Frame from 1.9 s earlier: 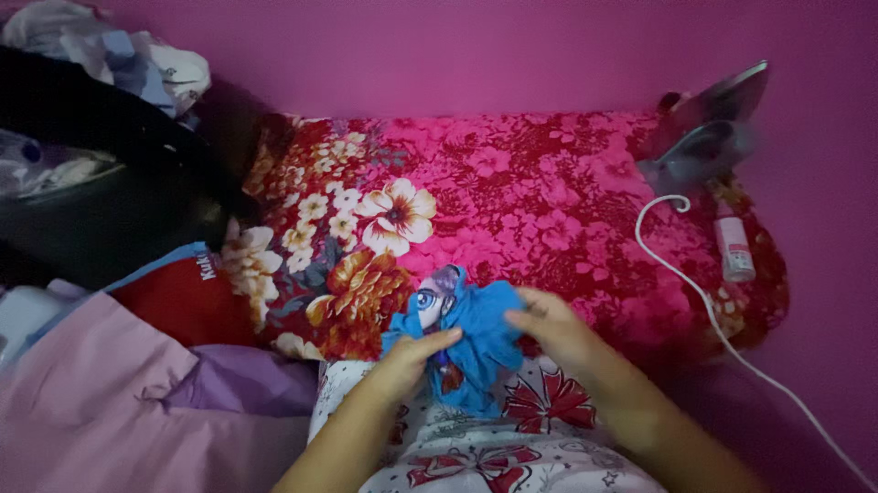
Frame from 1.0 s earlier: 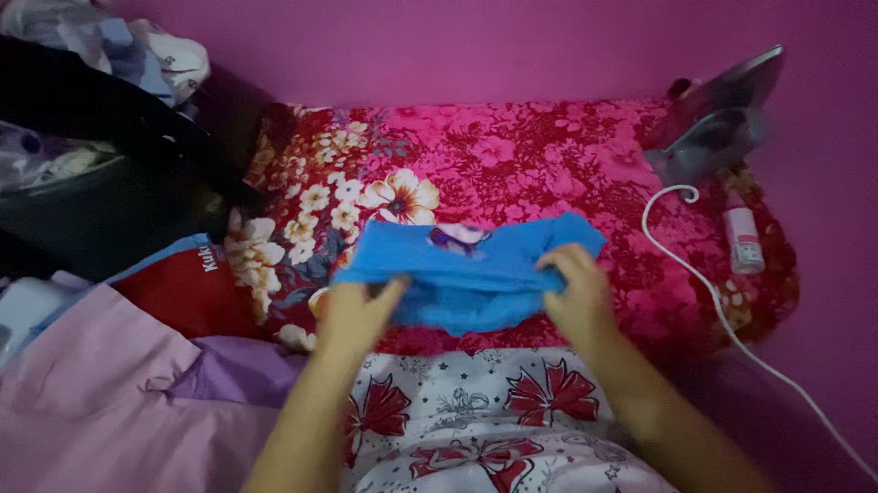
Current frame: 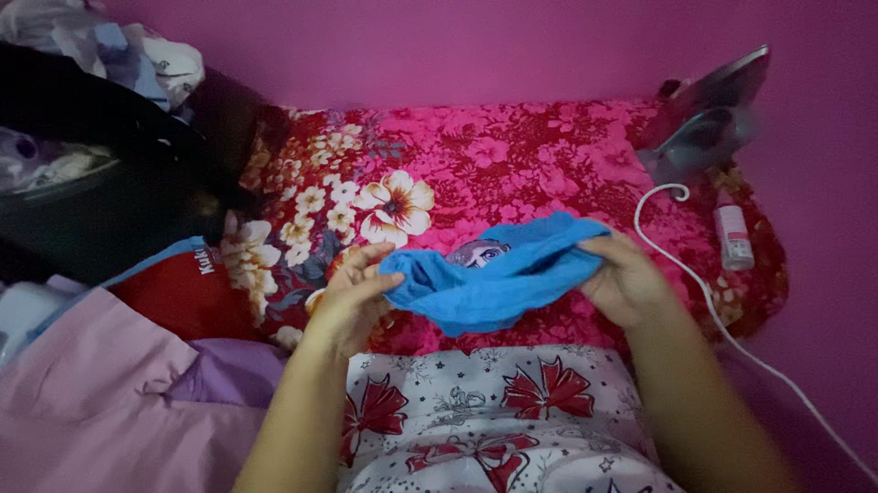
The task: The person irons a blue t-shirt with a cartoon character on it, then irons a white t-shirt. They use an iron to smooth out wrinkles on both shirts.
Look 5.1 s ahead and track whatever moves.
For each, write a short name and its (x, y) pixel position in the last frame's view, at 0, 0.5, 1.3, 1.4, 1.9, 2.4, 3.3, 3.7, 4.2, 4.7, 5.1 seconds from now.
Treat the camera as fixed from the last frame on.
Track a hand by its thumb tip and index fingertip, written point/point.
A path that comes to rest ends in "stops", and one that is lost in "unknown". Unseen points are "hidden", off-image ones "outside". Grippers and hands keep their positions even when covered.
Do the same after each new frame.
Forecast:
blue cartoon t-shirt: (494, 274) (498, 274) (491, 240) (490, 189) (500, 177) (501, 251) (504, 240) (505, 248) (502, 237) stops
left hand: (395, 279)/(389, 250) (377, 293)/(373, 289) (358, 156)/(390, 146) (369, 111)/(388, 72) (407, 221)/(413, 199) (428, 296)/(419, 308) (378, 154)/(373, 165) (402, 166)/(403, 147) (391, 160)/(396, 134) (470, 173)/(469, 136) (440, 207)/(415, 179)
right hand: (587, 235)/(564, 222) (620, 252)/(620, 246) (645, 134)/(617, 146) (664, 83)/(640, 74) (600, 219)/(582, 195) (603, 306)/(591, 291) (607, 146)/(611, 157) (585, 159)/(581, 140) (587, 147)/(595, 118) (497, 189)/(499, 154) (562, 176)/(583, 153)

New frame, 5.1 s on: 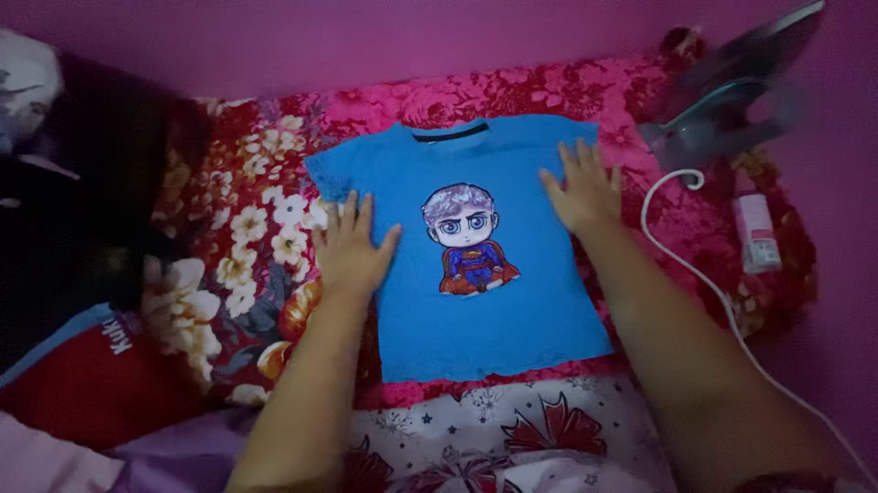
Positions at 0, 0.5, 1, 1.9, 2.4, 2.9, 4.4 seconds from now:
teal and silver clothes iron: (727, 99) (727, 99) (727, 99) (727, 99) (727, 99) (727, 99) (560, 161)
left hand: (400, 228)/(365, 194) (338, 200)/(319, 199) (343, 197)/(311, 178) (445, 165)/(401, 128) (440, 172)/(395, 130) (321, 201)/(304, 197) (333, 238)/(321, 228)
right hand: (544, 172)/(567, 139) (570, 164)/(587, 167) (582, 156)/(580, 129) (503, 101)/(510, 102) (474, 157)/(488, 114) (683, 160)/(749, 153) (582, 92)/(591, 117)

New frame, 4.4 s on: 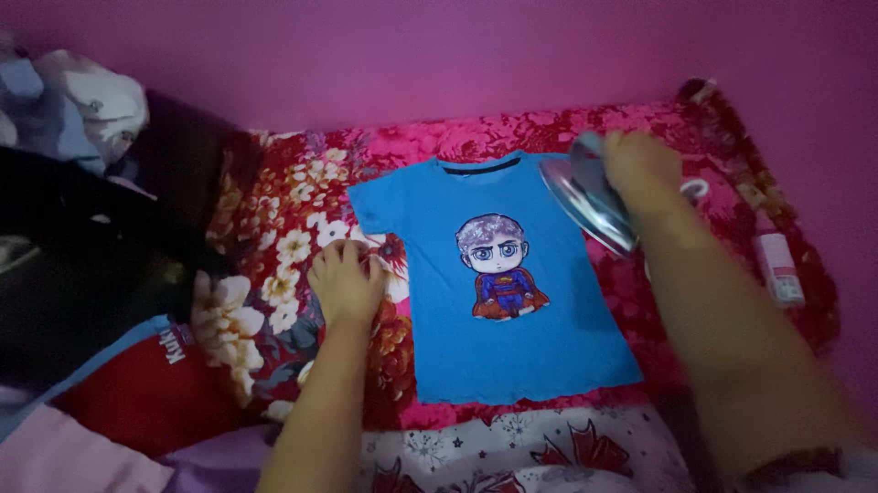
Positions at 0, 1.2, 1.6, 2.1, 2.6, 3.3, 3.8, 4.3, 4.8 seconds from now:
teal and silver clothes iron: (593, 196) (597, 267) (559, 286) (612, 316) (619, 262) (563, 256) (525, 211) (443, 194) (406, 195)
left hand: (373, 259)/(362, 249) (438, 331)/(412, 332) (430, 339)/(409, 344) (425, 333)/(405, 333) (425, 345)/(420, 317) (423, 252)/(409, 226) (377, 230)/(364, 230) (358, 229)/(344, 223) (320, 247)/(303, 231)
right hand: (614, 133)/(622, 157) (614, 213)/(628, 240) (573, 224)/(589, 256) (621, 282)/(632, 286) (628, 187)/(642, 224) (558, 203)/(582, 204) (518, 173)/(536, 179) (416, 149)/(445, 158) (368, 149)/(409, 164)

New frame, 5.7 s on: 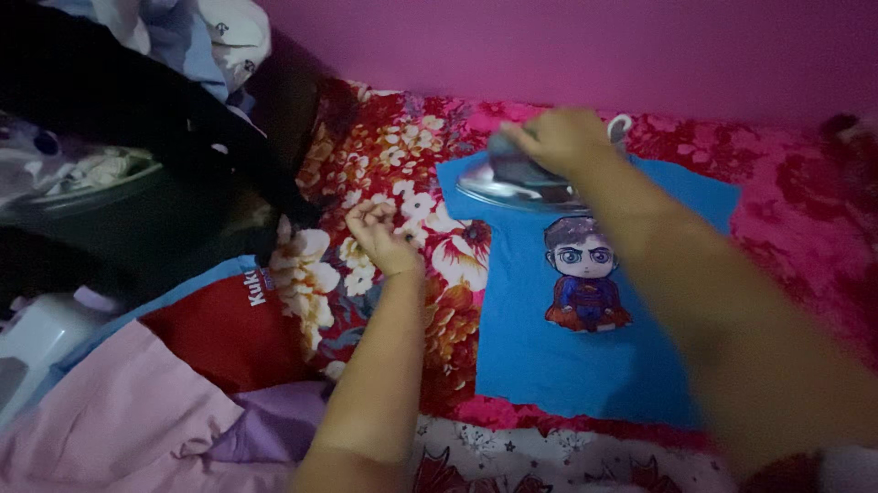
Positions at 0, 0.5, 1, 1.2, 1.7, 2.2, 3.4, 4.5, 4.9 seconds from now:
teal and silver clothes iron: (521, 179) (486, 170) (542, 170) (517, 168) (492, 182) (570, 217) (591, 331) (683, 385) (688, 378)
left hand: (378, 218)/(370, 205) (380, 219)/(370, 204) (380, 214)/(374, 202) (380, 214)/(374, 201) (377, 213)/(371, 201) (427, 199)/(418, 205) (446, 199)/(432, 203) (500, 329)/(477, 322) (489, 324)/(469, 321)
right hand: (504, 131)/(531, 144) (461, 120)/(493, 137) (523, 121)/(545, 131) (500, 121)/(522, 137) (467, 133)/(499, 151) (540, 173)/(559, 185) (575, 299)/(596, 302) (683, 355)/(688, 356) (688, 352)/(697, 351)

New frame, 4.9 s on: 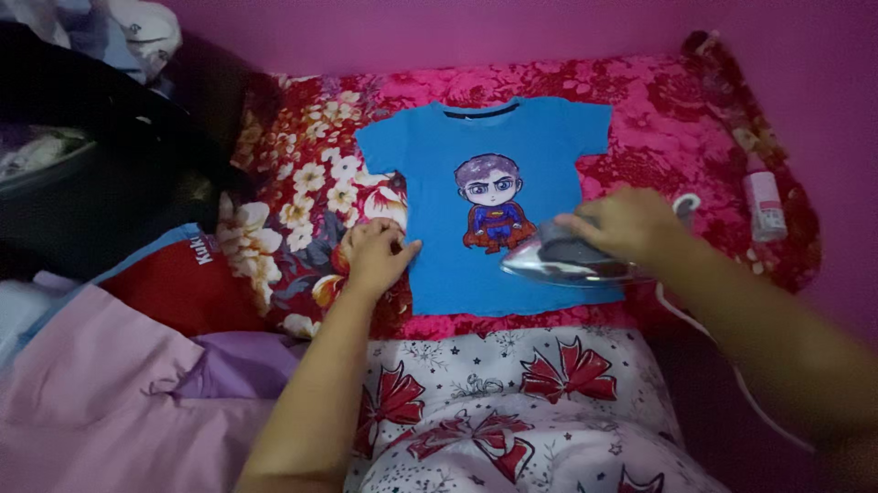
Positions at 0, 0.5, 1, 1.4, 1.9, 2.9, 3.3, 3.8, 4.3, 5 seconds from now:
teal and silver clothes iron: (573, 255) (503, 229) (439, 205) (434, 195) (429, 224) (507, 268) (467, 231) (450, 202) (560, 214) (629, 169)
left hand: (419, 247)/(403, 249) (432, 299)/(412, 298) (425, 303)/(421, 301) (426, 307)/(418, 307) (423, 308)/(419, 306) (418, 309)/(395, 314) (419, 313)/(397, 316) (420, 315)/(396, 321) (417, 303)/(398, 319) (422, 233)/(404, 233)
right hand: (566, 229)/(582, 235) (496, 228)/(532, 217) (427, 170)/(470, 179) (430, 153)/(474, 164) (429, 184)/(465, 184) (490, 256)/(523, 245) (445, 215)/(481, 204) (429, 155)/(469, 172) (552, 182)/(573, 197) (605, 117)/(628, 151)

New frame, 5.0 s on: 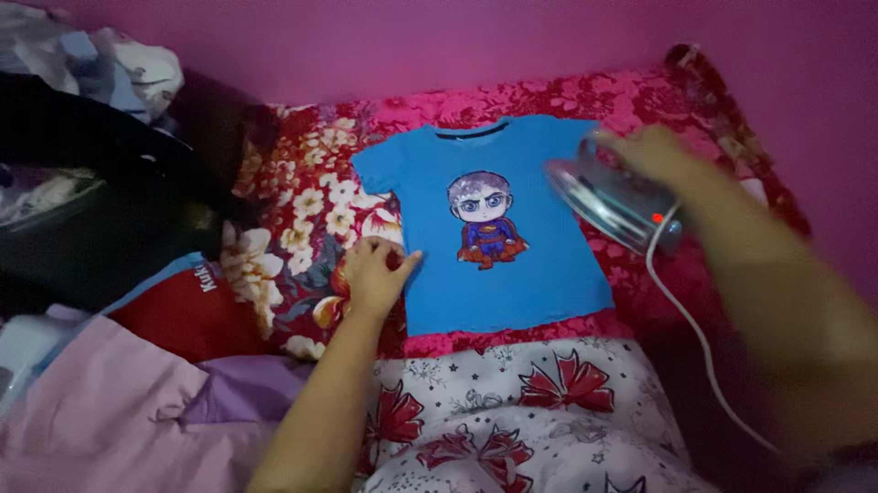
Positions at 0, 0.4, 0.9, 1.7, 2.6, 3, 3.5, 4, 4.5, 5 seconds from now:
blue cartoon t-shirt: (486, 225) (486, 225) (486, 225) (500, 206) (474, 234) (460, 261) (446, 14) (469, 145) (470, 166) (470, 166)
teal and silver clothes iron: (613, 196) (671, 108) (663, 116) (663, 116) (663, 116) (663, 116) (663, 116) (663, 116) (663, 116) (626, 113)
left hand: (417, 256)/(399, 258) (413, 263)/(398, 261) (405, 252)/(396, 258) (448, 234)/(444, 242) (328, 296)/(319, 261) (319, 179)/(311, 159) (326, 68)/(328, 41) (379, 228)/(388, 215) (396, 262)/(393, 248) (390, 257)/(391, 246)
right hand: (591, 137)/(615, 168) (633, 147)/(626, 130) (591, 198)/(610, 187) (445, 282)/(442, 215) (669, 151)/(648, 124) (618, 131)/(595, 125) (611, 7)/outside (572, 206)/(561, 187) (626, 182)/(634, 149) (627, 96)/(646, 99)

